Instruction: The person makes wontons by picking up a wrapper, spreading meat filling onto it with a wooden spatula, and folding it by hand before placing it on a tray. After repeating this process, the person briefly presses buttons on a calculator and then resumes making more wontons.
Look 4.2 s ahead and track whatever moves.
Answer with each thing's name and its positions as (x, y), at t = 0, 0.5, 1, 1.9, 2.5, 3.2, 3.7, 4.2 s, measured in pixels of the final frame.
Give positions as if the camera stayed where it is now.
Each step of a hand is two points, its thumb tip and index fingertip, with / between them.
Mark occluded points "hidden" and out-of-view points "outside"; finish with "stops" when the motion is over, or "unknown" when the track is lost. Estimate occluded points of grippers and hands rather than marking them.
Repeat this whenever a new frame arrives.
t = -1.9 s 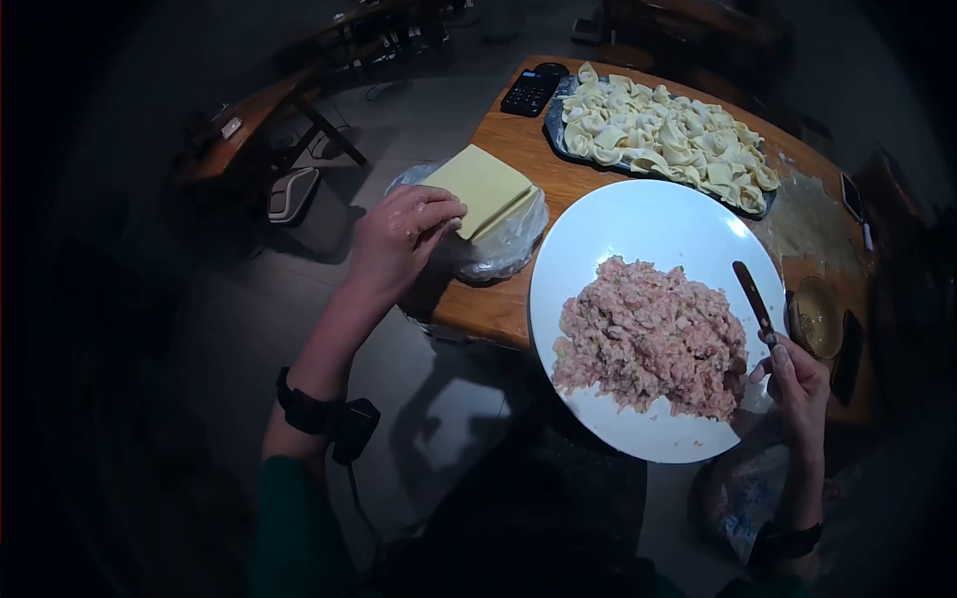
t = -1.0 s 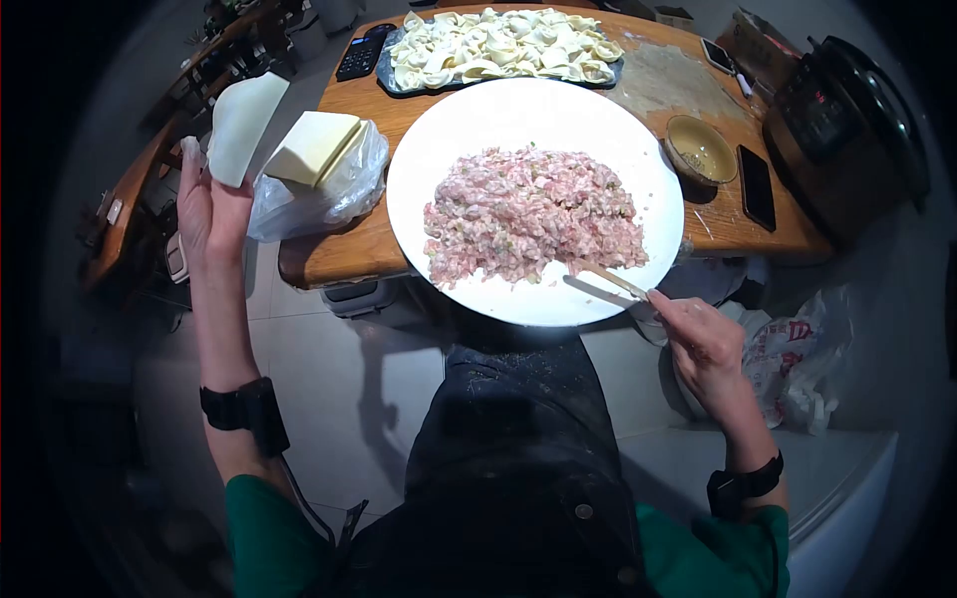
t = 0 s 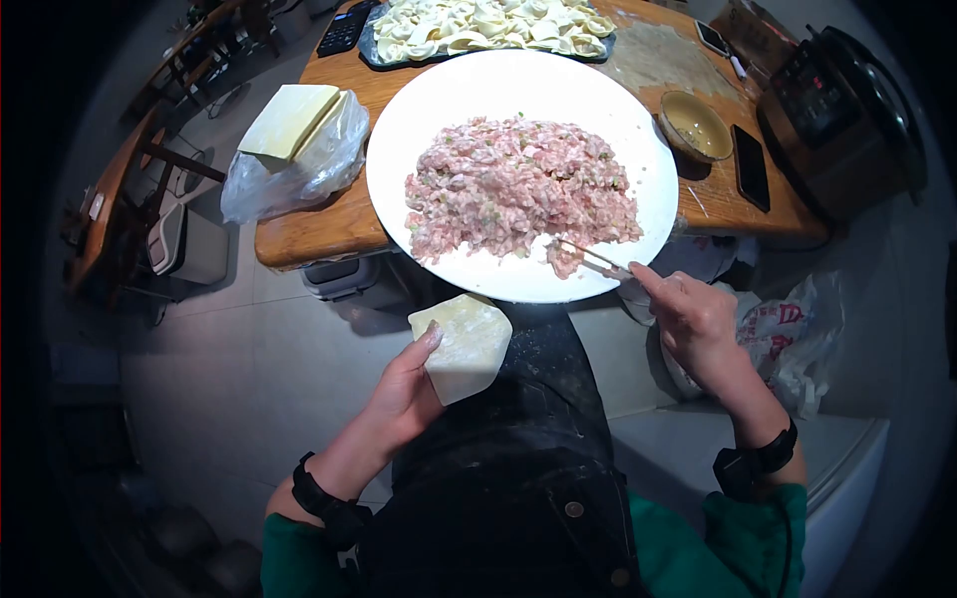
wooden spatula: (595, 257) (574, 280) (549, 349) (558, 299) (652, 126) (604, 202) (489, 271) outside
square wonton wrapper: (464, 347) (509, 340) (472, 348) (482, 274) (474, 247) (494, 244) (540, 242) (616, 13)
left hand: (435, 327)/(465, 319) (476, 307)/(515, 297) (432, 324)/(476, 314) (432, 246)/(455, 210) (464, 222)/(482, 207) (435, 218)/(461, 183) (513, 263)/(529, 231) (416, 223)/(433, 177)
right hand: (659, 304)/(631, 274) (633, 319)/(609, 289) (609, 376)/(590, 346) (605, 314)/(586, 288) (699, 164)/(691, 165) (540, 264)/(542, 237) (562, 257)/(564, 245) (631, 24)/(629, 19)

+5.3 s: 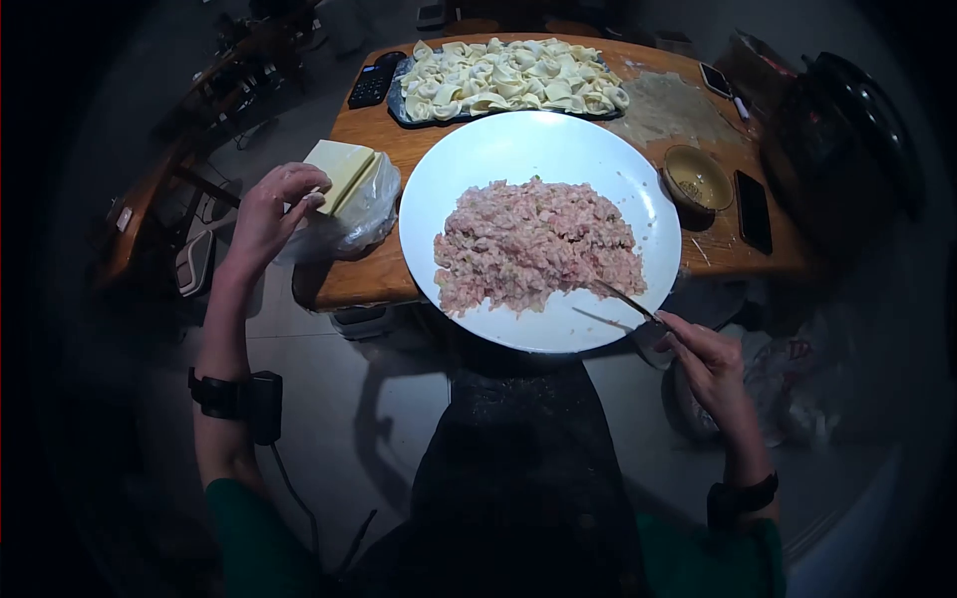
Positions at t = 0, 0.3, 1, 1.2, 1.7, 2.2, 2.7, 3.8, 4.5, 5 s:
wooden spatula: (631, 303) (632, 312) (622, 327) (623, 329) (620, 319) (636, 321) (633, 302) (547, 383) (583, 346) (595, 304)
stack of wonton wrappers: (338, 176) (338, 176) (335, 180) (329, 193) (327, 214) stops
clear plastic bag: (350, 224) (350, 224) (341, 230) (337, 246) (316, 293) stops
square wonton wrapper: hidden hidden hidden hidden (318, 202) (272, 166) (400, 361) (512, 389) (485, 331) (464, 301)
left hand: (313, 195)/(318, 185) (307, 199)/(308, 191) (279, 134)/(330, 137) (261, 159)/(315, 153) (316, 226)/(322, 213) (230, 167)/(248, 157) (362, 337)/(390, 326) (480, 364)/(522, 353) (409, 305)/(477, 255) (434, 277)/(443, 243)
right hand: (673, 339)/(663, 312) (675, 348)/(659, 320) (665, 355)/(655, 332) (661, 361)/(652, 337) (659, 349)/(649, 327) (676, 361)/(664, 330) (680, 342)/(662, 317) (615, 420)/(582, 399) (597, 363)/(556, 343) (654, 325)/(639, 305)

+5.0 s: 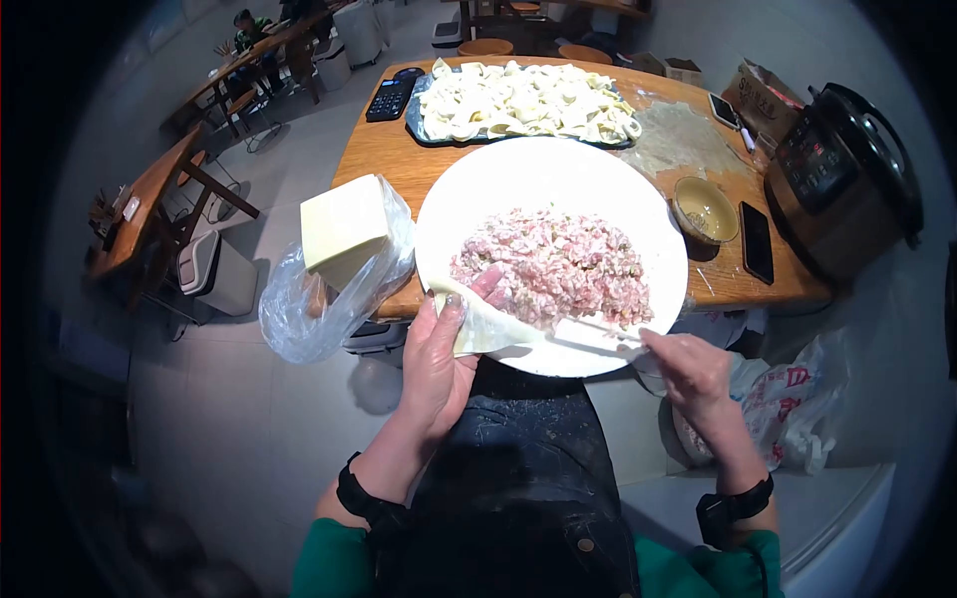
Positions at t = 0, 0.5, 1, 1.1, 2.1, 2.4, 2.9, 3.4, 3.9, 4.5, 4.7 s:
wooden spatula: (606, 330) (676, 205) (555, 302) (610, 299) (592, 147) (619, 249) (639, 324) (657, 332) (636, 317) (575, 389) (569, 406)
square wonton wrapper: (481, 323) (513, 317) (524, 323) (528, 320) hidden hidden hidden hidden hidden hidden hidden
square wonton wrapper: hidden hidden hidden hidden (348, 207) (344, 215) (305, 176) (408, 358) (502, 413) (541, 408) (529, 412)
left hand: (455, 298)/(463, 264) (508, 297)/(527, 288) (492, 296)/(513, 268) (489, 299)/(508, 271) (342, 233)/(346, 211) (339, 231)/(339, 224) (279, 175)/(290, 171) (362, 340)/(390, 318) (475, 387)/(499, 386) (519, 377)/(556, 370) (503, 387)/(541, 380)
right hand: (661, 352)/(649, 332) (711, 235)/(705, 234) (542, 380)/(565, 331) (549, 358)/(561, 329) (613, 195)/(610, 172) (638, 300)/(633, 271) (665, 362)/(654, 337) (699, 368)/(684, 342) (684, 351)/(668, 326) (636, 421)/(609, 396) (636, 438)/(606, 416)

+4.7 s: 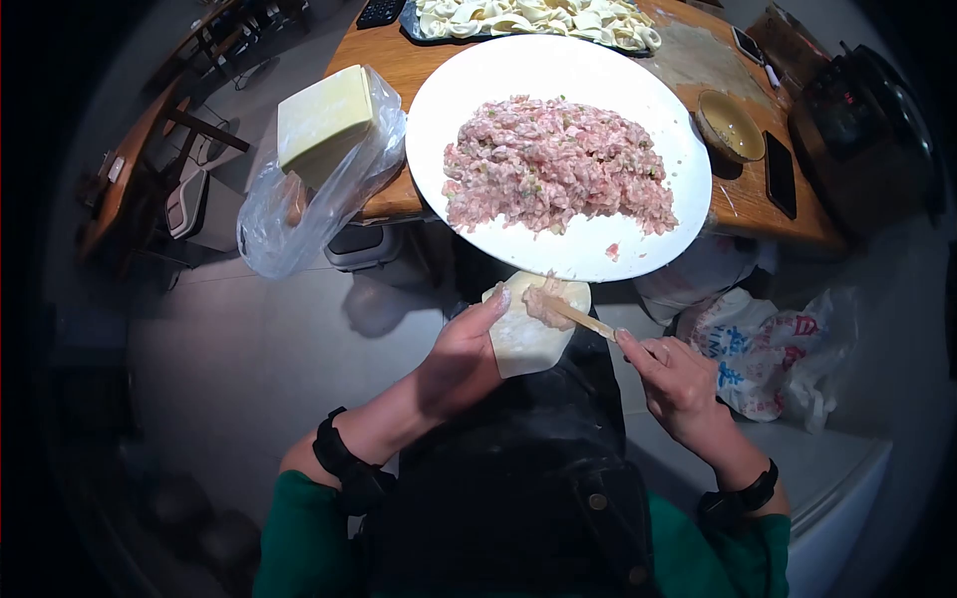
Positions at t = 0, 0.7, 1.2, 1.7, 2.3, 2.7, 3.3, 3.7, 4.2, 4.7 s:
wooden spatula: (580, 317) (632, 273) (661, 209) (691, 122) (614, 172) (531, 253) outside (650, 151) (660, 210) (684, 244)
square wonton wrapper: (534, 321) (510, 221) (469, 201) (526, 210) (529, 198) (549, 210) hidden hidden hidden hidden
square wonton wrapper: hidden hidden hidden hidden hidden hidden (328, 93) (336, 91) (283, 71) (283, 163)
left hand: (504, 290)/(549, 285) (409, 184)/(491, 140) (432, 164)/(449, 140) (521, 179)/(543, 171) (483, 163)/(513, 140) (522, 206)/(540, 182) (322, 118)/(324, 101) (324, 105)/(326, 91) (252, 74)/(270, 66) (243, 152)/(268, 132)
right hand: (654, 361)/(624, 331) (634, 298)/(598, 255) (717, 252)/(712, 222) (732, 163)/(723, 162) (552, 238)/(568, 213) (573, 215)/(562, 165) (595, 15)/(596, 7) (678, 203)/(666, 173) (693, 259)/(678, 231) (721, 287)/(711, 255)

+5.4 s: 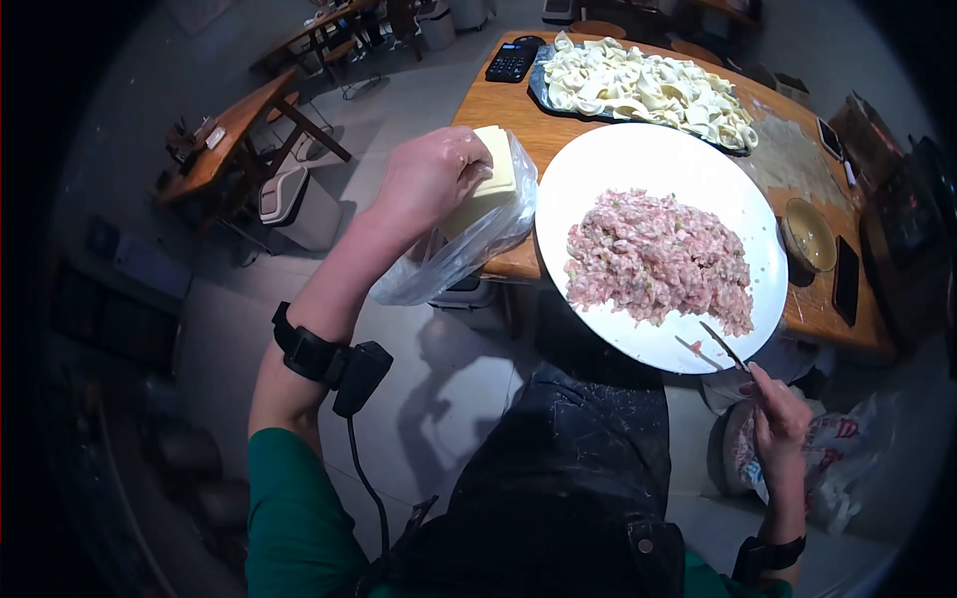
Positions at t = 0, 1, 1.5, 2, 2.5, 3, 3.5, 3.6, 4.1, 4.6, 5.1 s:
wooden spatula: (725, 347) (601, 218) (753, 341) (764, 338) (722, 363) (669, 407) (707, 367) (695, 362) (804, 265) (712, 279) (708, 286)
square wonton wrapper: (490, 161) (446, 121) (532, 364) (595, 399) (644, 394) (606, 388) (625, 319) (619, 318) (602, 297) (633, 303) (635, 304)
left hand: (472, 166)/(478, 161) (402, 94)/(424, 94) (489, 330)/(524, 315) (582, 374)/(598, 375) (628, 366)/(655, 367) (578, 364)/(616, 360) (572, 283)/(635, 251) (571, 296)/(632, 254) (582, 254)/(597, 240) (634, 281)/(644, 264) (602, 270)/(623, 242)
right hand: (762, 396)/(754, 365) (678, 273)/(657, 229) (783, 391)/(778, 361) (792, 378)/(786, 355) (753, 408)/(745, 375) (709, 441)/(705, 412) (703, 386)/(688, 352) (697, 384)/(680, 352) (825, 314)/(826, 290) (753, 315)/(743, 315) (637, 353)/(657, 317)

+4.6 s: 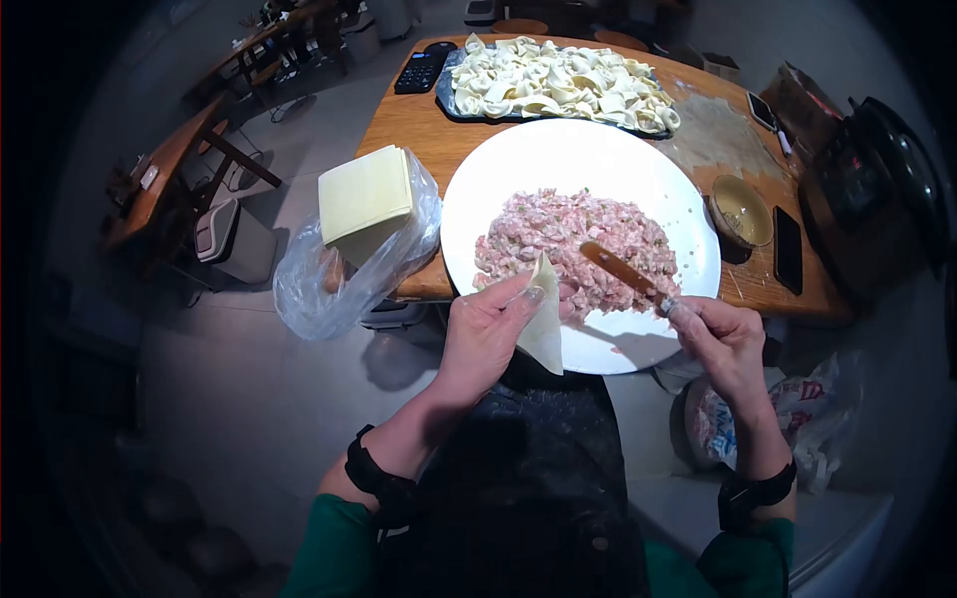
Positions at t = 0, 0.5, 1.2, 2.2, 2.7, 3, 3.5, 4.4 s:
wooden spatula: (627, 277) (620, 287) hidden (673, 316) (692, 325) (691, 323) (594, 387) (619, 374)
square wonton wrapper: (541, 314) (542, 316) (534, 281) hidden hidden hidden hidden hidden
square wonton wrapper: hidden hidden hidden (314, 147) (452, 369) (497, 402) (559, 404) (521, 334)
left hand: (538, 292)/(551, 271) (499, 286)/(523, 252) (498, 300)/(512, 264) (277, 143)/(300, 129) (421, 345)/(449, 333) (481, 375)/(503, 369) (538, 373)/(575, 370) (444, 314)/(520, 260)
right hand: (676, 309)/(666, 310) (550, 365)/(569, 325) (555, 266)/(565, 249) (697, 362)/(692, 336) (730, 366)/(719, 339) (732, 362)/(719, 339) (652, 431)/(630, 403) (617, 393)/(587, 367)

